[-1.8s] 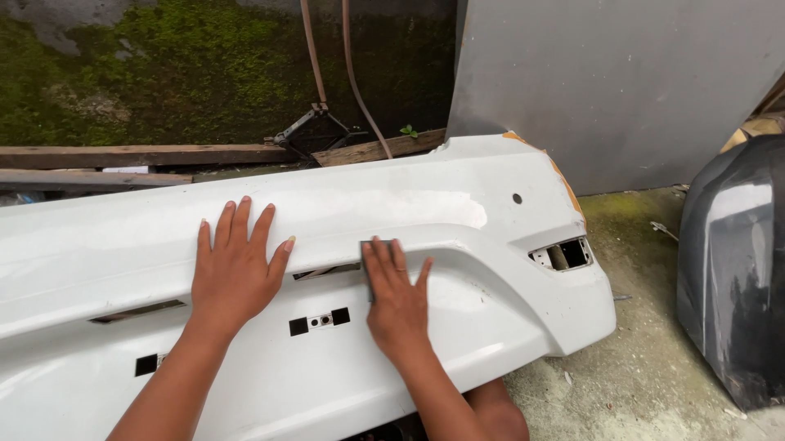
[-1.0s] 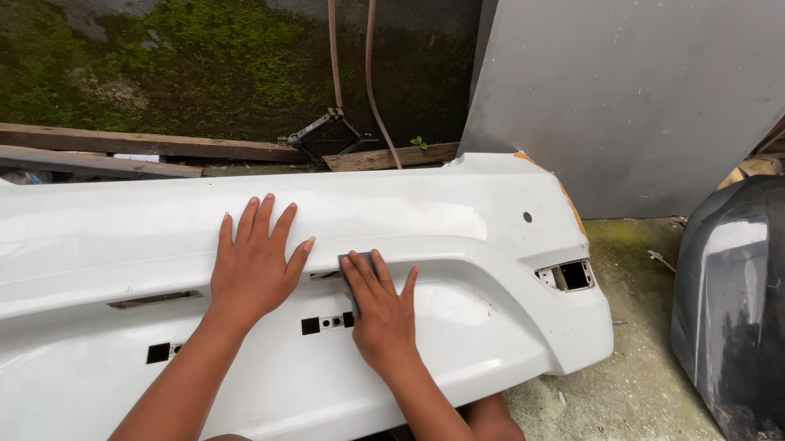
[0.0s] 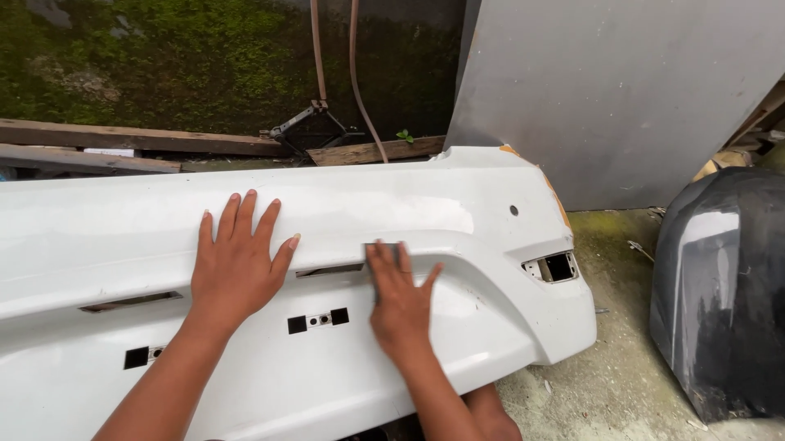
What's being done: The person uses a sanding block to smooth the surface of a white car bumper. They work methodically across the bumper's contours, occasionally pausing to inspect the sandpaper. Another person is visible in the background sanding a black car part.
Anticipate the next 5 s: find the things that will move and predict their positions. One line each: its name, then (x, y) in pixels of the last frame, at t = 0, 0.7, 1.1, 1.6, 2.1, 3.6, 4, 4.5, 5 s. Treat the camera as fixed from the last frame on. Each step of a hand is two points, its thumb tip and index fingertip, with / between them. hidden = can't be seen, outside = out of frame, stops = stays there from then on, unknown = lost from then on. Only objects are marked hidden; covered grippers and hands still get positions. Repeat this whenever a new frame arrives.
dark gray folded sandpaper: (385, 267) (329, 276) (323, 279) (321, 279) (317, 273) (316, 267) (314, 263) (321, 265) (345, 264)
right hand: (388, 297)/(371, 248) (321, 298)/(314, 257) (316, 301)/(307, 262) (316, 309)/(304, 262) (318, 301)/(298, 252) (296, 292)/(299, 247) (290, 282)/(295, 242) (306, 287)/(303, 246) (335, 286)/(332, 245)

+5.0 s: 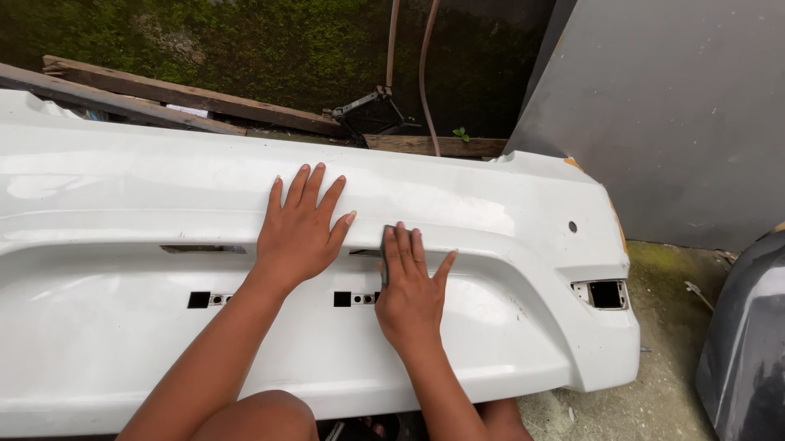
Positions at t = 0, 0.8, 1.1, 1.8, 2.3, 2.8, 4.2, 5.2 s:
dark gray folded sandpaper: (400, 251) (435, 251) (423, 258) (333, 247) (356, 245) (370, 249) (359, 248) (342, 253)
left hand: (350, 214)/(341, 184) (350, 215)/(341, 186) (352, 215)/(343, 186) (302, 211)/(298, 185) (304, 211)/(298, 182) stops
right hand: (387, 270)/(390, 230) (423, 276)/(431, 236) (404, 272)/(414, 239) (334, 276)/(321, 230) (342, 264)/(341, 229) (356, 271)/(355, 234) (342, 274)/(343, 234) (340, 274)/(329, 238)

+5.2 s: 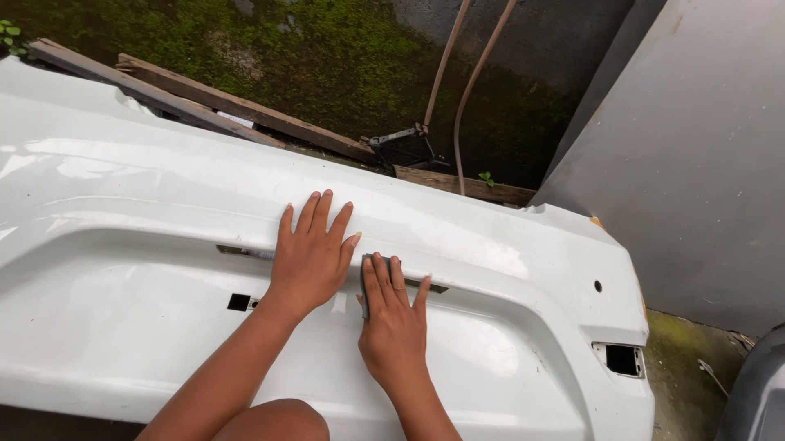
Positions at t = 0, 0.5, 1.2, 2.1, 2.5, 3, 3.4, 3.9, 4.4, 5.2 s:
dark gray folded sandpaper: (379, 278) (389, 283) (394, 280) (408, 284) (368, 275) (413, 283) (401, 281) (373, 275) (393, 282) (392, 280)
right hand: (373, 298)/(368, 261) (382, 301)/(379, 264) (397, 304)/(384, 260) (409, 311)/(401, 261) (367, 295)/(358, 254) (417, 309)/(401, 261) (376, 290)/(392, 258) (358, 293)/(359, 261) (379, 297)/(380, 266) (377, 290)/(377, 261)

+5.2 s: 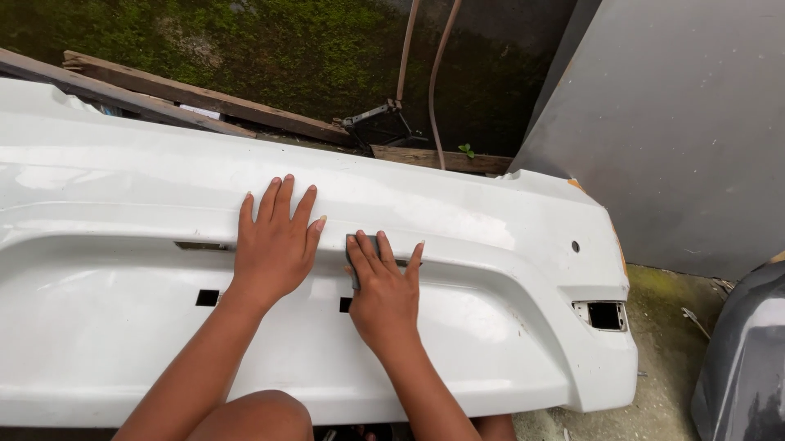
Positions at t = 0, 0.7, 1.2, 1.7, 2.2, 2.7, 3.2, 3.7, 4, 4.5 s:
dark gray folded sandpaper: (365, 255) (347, 249) (384, 257) (381, 256) (380, 254) (364, 255) (356, 248) (361, 169) (351, 161) (362, 247)
right hand: (351, 267)/(349, 237) (330, 264)/(330, 235) (367, 271)/(367, 242) (370, 273)/(365, 242) (368, 270)/(363, 240) (353, 271)/(349, 241) (347, 263)/(341, 233) (355, 181)/(347, 156) (339, 168)/(336, 147) (356, 263)/(345, 236)

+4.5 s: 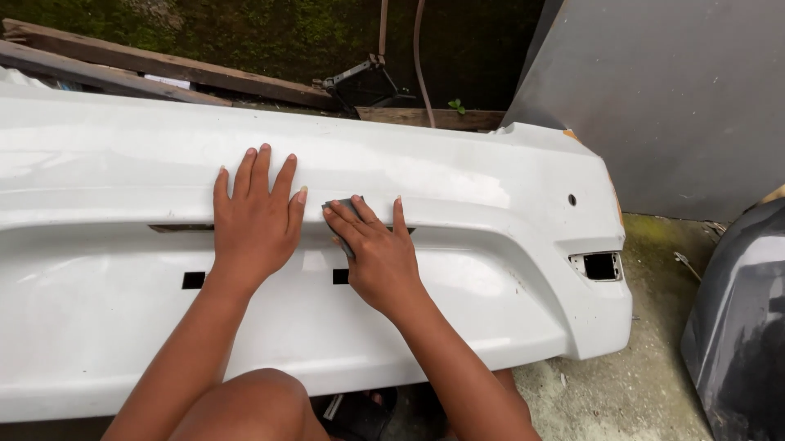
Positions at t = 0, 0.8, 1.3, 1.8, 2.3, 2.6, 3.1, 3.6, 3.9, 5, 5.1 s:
dark gray folded sandpaper: (346, 222) (369, 228) (376, 222) (328, 219) (362, 219) (375, 188) (324, 145) (328, 149) (364, 195) (415, 221) (411, 226)
left hand: (302, 191)/(292, 162) (299, 191)/(289, 163) (299, 191)/(289, 163) (301, 192)/(289, 162) (302, 192)/(290, 164) (303, 193)/(292, 164) (302, 193)/(291, 163) (300, 191)/(288, 162) (306, 185)/(295, 157) (436, 215)/(417, 165) (432, 216)/(417, 165)
right hand: (341, 239)/(327, 212) (352, 243)/(351, 212) (363, 241)/(362, 200) (316, 247)/(308, 203) (357, 240)/(344, 199) (354, 197)/(359, 170) (313, 153)/(307, 128) (323, 157)/(312, 136) (367, 195)/(349, 182) (429, 253)/(406, 226) (424, 252)/(400, 227)

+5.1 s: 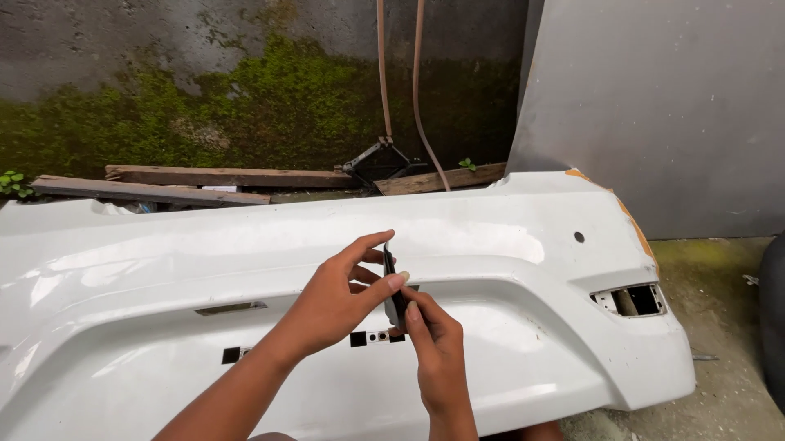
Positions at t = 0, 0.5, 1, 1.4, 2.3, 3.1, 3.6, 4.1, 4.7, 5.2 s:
dark gray folded sandpaper: (395, 287) (394, 285) (396, 308) (396, 305) (421, 270) (419, 308) (420, 318) (417, 316) (374, 289) (413, 274)
left hand: (403, 276)/(395, 234) (364, 265)/(398, 240) (388, 297)/(407, 275) (391, 302)/(403, 260) (394, 285)/(402, 260) (399, 285)/(408, 281) (400, 296)/(411, 293) (399, 289)/(399, 290) (364, 249)/(369, 251) (358, 273)/(366, 264)
right hand: (411, 308)/(391, 288) (422, 307)/(425, 276) (416, 305)/(422, 285) (426, 301)/(426, 287) (436, 297)/(442, 269) (441, 294)/(434, 292) (436, 294)/(423, 294) (418, 301)/(413, 275) (367, 309)/(350, 284) (401, 292)/(400, 266)

